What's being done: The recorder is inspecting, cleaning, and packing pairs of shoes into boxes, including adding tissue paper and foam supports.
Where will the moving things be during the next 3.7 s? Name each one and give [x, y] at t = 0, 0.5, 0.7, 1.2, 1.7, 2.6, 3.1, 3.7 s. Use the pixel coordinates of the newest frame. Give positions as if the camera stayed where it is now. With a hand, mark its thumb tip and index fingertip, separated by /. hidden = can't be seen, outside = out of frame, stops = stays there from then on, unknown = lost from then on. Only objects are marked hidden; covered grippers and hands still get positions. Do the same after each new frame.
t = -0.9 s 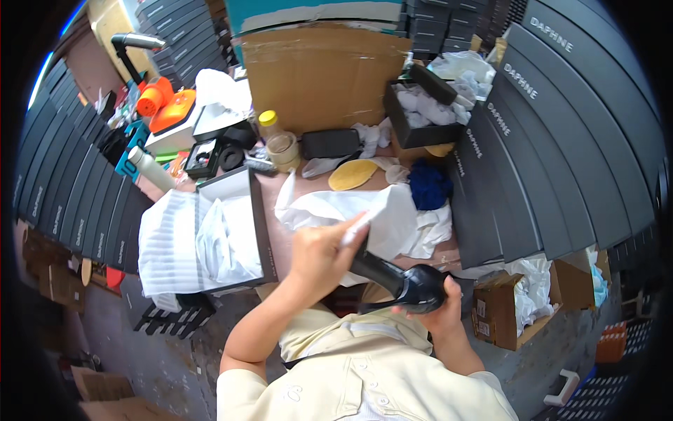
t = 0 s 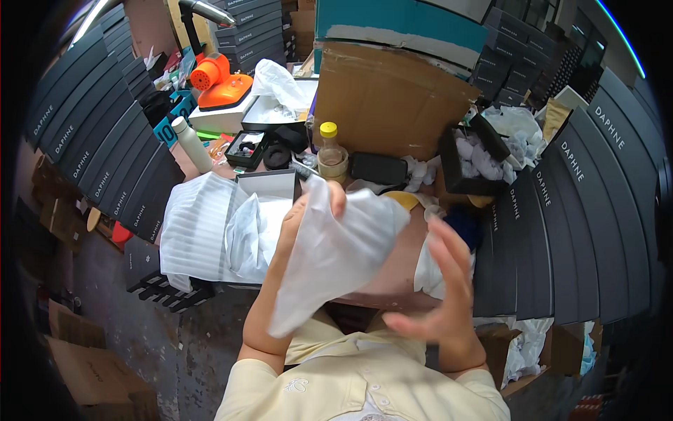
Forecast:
white translucent shoe bag: [334, 247] [356, 254] [383, 231] [402, 285] [406, 282] [282, 227] [268, 220] hidden
white ribbed foam sheet: [196, 228] [196, 228] [196, 228] [196, 228] [259, 190] [317, 243] [301, 229] [274, 219]
left hand: [318, 192]/[336, 215] [290, 202]/[322, 201] [382, 318]/[381, 263] [328, 275]/[332, 268] [288, 218]/[280, 193] [269, 244]/[270, 227] [277, 239]/[277, 225] [226, 276]/[223, 272]
right hand: [385, 302]/[414, 246] [371, 254]/[394, 220] [401, 233]/[414, 213] [423, 262]/[424, 241] [407, 241]/[363, 242] [256, 198]/[262, 187] [291, 142]/[287, 140] [246, 250]/[244, 213]

